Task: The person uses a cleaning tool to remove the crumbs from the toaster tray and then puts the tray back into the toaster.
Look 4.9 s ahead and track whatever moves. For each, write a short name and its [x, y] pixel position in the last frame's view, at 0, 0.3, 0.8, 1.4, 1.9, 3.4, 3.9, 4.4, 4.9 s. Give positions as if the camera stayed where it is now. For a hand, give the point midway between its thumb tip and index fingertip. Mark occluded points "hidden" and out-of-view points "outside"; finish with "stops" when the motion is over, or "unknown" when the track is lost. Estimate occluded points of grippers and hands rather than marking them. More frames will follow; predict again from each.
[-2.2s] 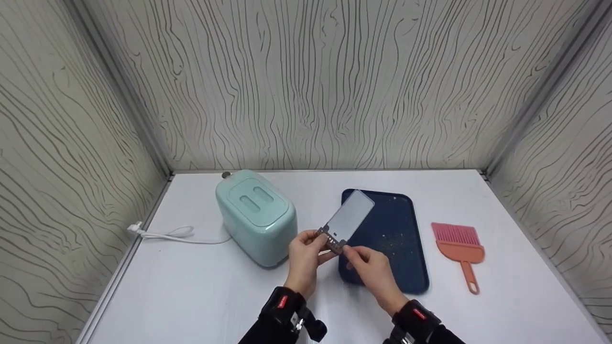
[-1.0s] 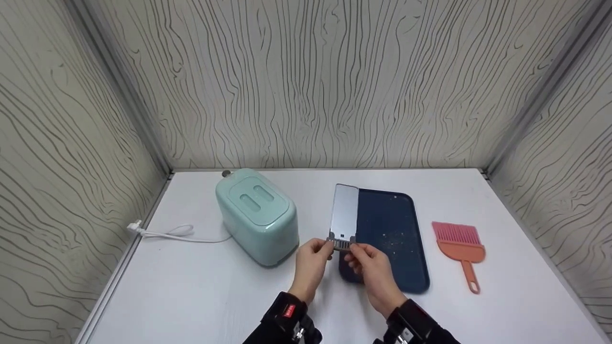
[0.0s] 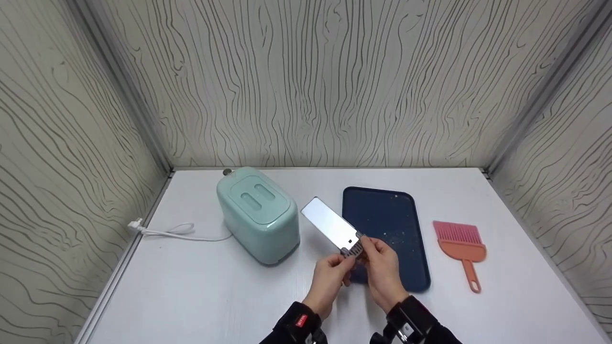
metal toaster crumb tray: [332, 226] [331, 228] [335, 226] [340, 236] [337, 248] [311, 272] [305, 268] [302, 265] [301, 265]
left hand: [361, 270] [363, 271] [355, 262] [280, 204] [252, 198] [246, 203] stops
right hand: [367, 247] [367, 248] [371, 248] [375, 257] [371, 268] [344, 293] [335, 286] [328, 281] [325, 279]

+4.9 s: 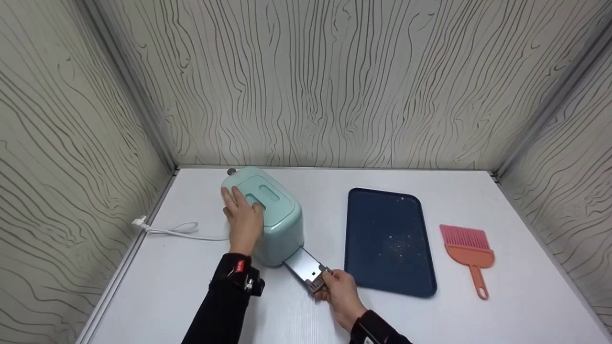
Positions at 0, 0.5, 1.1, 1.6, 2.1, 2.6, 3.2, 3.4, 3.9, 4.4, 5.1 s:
metal toaster crumb tray: [305, 267] [301, 265] [300, 265] [298, 264] [297, 262] stops
right hand: [329, 282] [321, 277] [317, 274] [311, 270] [309, 266] [308, 263] [305, 261] [304, 259] [304, 259] [303, 260] [311, 250]

